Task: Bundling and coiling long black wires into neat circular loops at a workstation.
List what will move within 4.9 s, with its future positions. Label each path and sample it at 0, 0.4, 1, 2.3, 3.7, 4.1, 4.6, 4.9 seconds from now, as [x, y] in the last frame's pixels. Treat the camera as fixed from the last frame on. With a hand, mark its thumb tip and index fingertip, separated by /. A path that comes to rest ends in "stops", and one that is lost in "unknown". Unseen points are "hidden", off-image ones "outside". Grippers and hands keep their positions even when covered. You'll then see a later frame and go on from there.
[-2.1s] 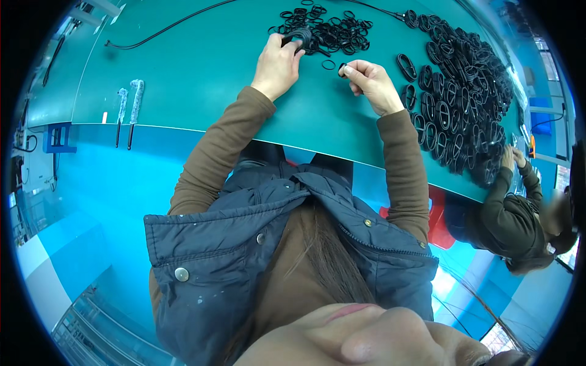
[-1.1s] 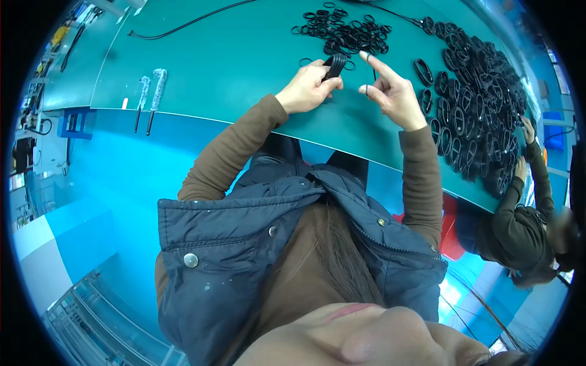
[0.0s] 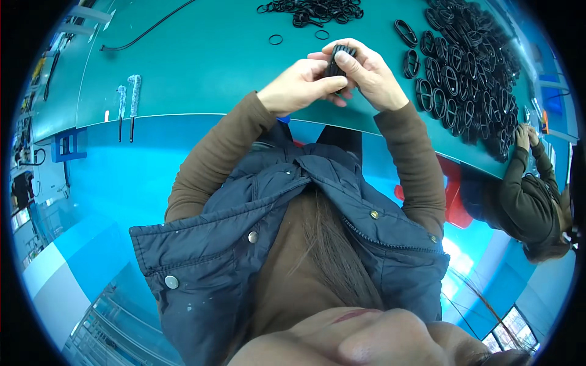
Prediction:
black cable: [340, 62] [338, 72] [336, 62] [374, 70] hidden hidden hidden hidden
black cable: [169, 16] [169, 16] [169, 16] [169, 16] outside outside outside outside
left hand: [343, 82]/[349, 81] [326, 72]/[330, 68] [331, 78]/[334, 70] [357, 91]/[358, 82] [183, 0]/[181, 1] [190, 11]/[189, 7] outside outside
right hand: [344, 54]/[329, 46] [341, 56]/[328, 55] [342, 56]/[332, 51] [385, 62]/[372, 55] outside outside outside unknown

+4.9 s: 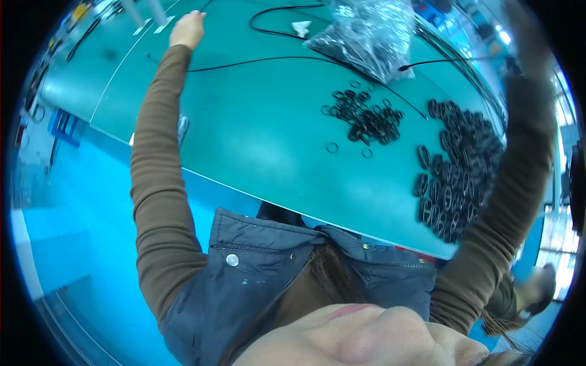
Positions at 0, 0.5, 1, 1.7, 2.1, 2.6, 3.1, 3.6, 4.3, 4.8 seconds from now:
black cable: [449, 60] [415, 271] [372, 272] [377, 245] [370, 238] [362, 223] [363, 228] [367, 238] [372, 237] [375, 239]
left hand: [207, 13]/[202, 15] [317, 130]/[316, 131] [361, 259]/[362, 273] [363, 232]/[374, 234] [362, 198]/[371, 185] [358, 187]/[374, 180] [362, 207]/[380, 202] [361, 224]/[376, 219] [360, 222]/[368, 213] [361, 222]/[365, 222]

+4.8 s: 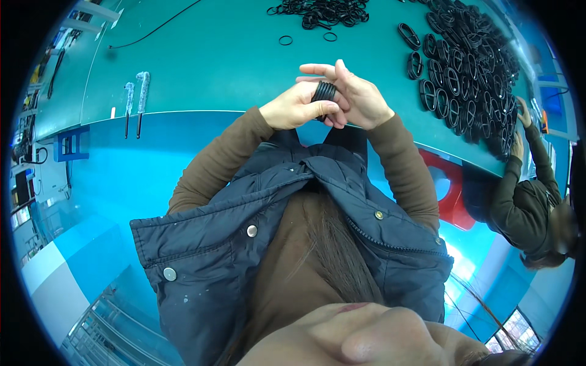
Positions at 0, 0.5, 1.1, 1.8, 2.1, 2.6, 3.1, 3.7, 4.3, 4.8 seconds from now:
black cable: [323, 97] [328, 88] [332, 87] [323, 98] [276, 73] [276, 46] [284, 51] [299, 60] [320, 67] [330, 62]
black rubber band: [286, 40] [286, 40] [286, 40] [286, 40] [286, 40] [293, 53] [316, 62] [317, 78] [317, 74] hidden
left hand: [334, 106]/[343, 108] [334, 92]/[340, 89] [337, 111]/[341, 113] [323, 118]/[326, 122] [289, 89]/[295, 93] [285, 51]/[287, 54] [301, 63]/[303, 61] [309, 70]/[310, 71] [321, 80]/[325, 80] [335, 81]/[340, 84]
right hand: [330, 75]/[307, 75] [319, 78]/[310, 75] [318, 88]/[313, 71] [304, 97]/[291, 78] [290, 60]/[279, 46] [301, 56]/[300, 59] [323, 60]/[319, 61] [329, 78]/[319, 75] [333, 73]/[322, 59] [331, 57]/[322, 47]

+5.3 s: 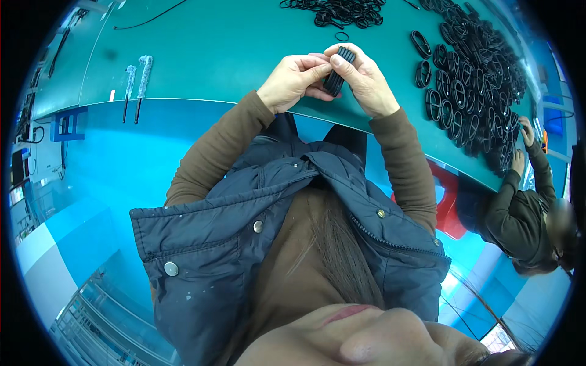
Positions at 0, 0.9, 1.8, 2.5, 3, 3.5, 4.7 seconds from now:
black cable: [172, 8] [172, 8] [172, 8] outside outside [34, 122] [300, 126]
left hand: [327, 72]/[335, 70] [336, 80]/[336, 67] [263, 16]/[260, 13] outside outside [218, 58]/[234, 82] [309, 59]/[353, 70]
right hand: [333, 59]/[326, 53] [346, 71]/[337, 55] [510, 136]/[515, 139] [459, 12]/[462, 1] unknown

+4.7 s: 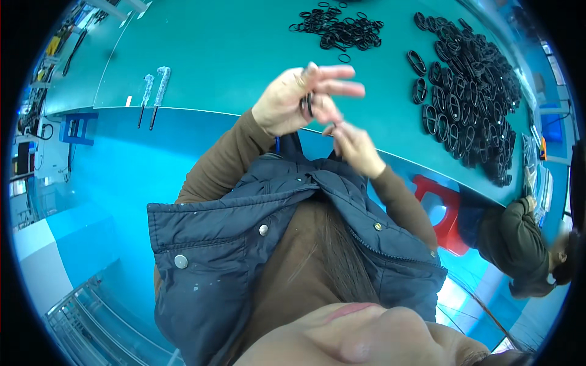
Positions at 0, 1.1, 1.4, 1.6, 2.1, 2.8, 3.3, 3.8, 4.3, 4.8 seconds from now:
black cable: [309, 104] [332, 101] [322, 112] [296, 80] [308, 100] [306, 87] [331, 103] [341, 111] [340, 107] [339, 103]
left hand: [314, 75]/[352, 85] [333, 97]/[346, 88] [322, 101]/[352, 107] [300, 65]/[326, 56] [314, 91]/[349, 91] [321, 94]/[346, 85] [340, 116]/[354, 107] [345, 121]/[356, 120] [346, 122]/[350, 128] [346, 125]/[352, 127]
right hand: [333, 135]/[330, 136] [361, 134]/[358, 126] [342, 116]/[340, 115] [337, 153]/[333, 150] [345, 130]/[339, 129] [340, 125]/[340, 119] [350, 101]/[349, 90] [351, 107]/[334, 97] [350, 100]/[327, 93] [341, 97]/[322, 90]

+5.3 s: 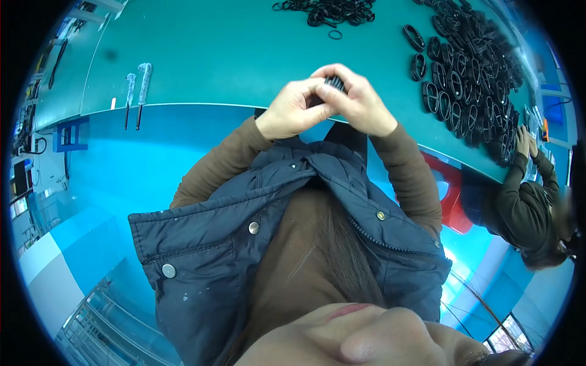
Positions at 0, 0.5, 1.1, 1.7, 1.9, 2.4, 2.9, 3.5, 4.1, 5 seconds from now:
black cable: [332, 88] [336, 92] [336, 100] [333, 100] [331, 98] [331, 91] [297, 65] [314, 57] [322, 72] [345, 86]
black rubber band: [335, 35] [335, 35] [335, 35] [335, 35] [335, 35] [335, 35] [331, 45] [326, 58] [335, 92] [347, 94]
left hand: [333, 109]/[338, 104] [338, 116]/[345, 118] [336, 119]/[345, 116] [337, 119]/[341, 120] [335, 115]/[338, 117] [332, 109]/[337, 109] [310, 74]/[314, 81] [323, 67]/[327, 68] [328, 82]/[330, 87] [341, 100]/[339, 95]
right hand: [324, 86]/[316, 76] [323, 91]/[317, 72] [333, 104]/[322, 64] [342, 96]/[328, 70] [336, 95]/[323, 72] [318, 92]/[311, 64] [335, 38]/[333, 28] [332, 59]/[328, 60] [344, 100]/[331, 91] [346, 97]/[338, 71]

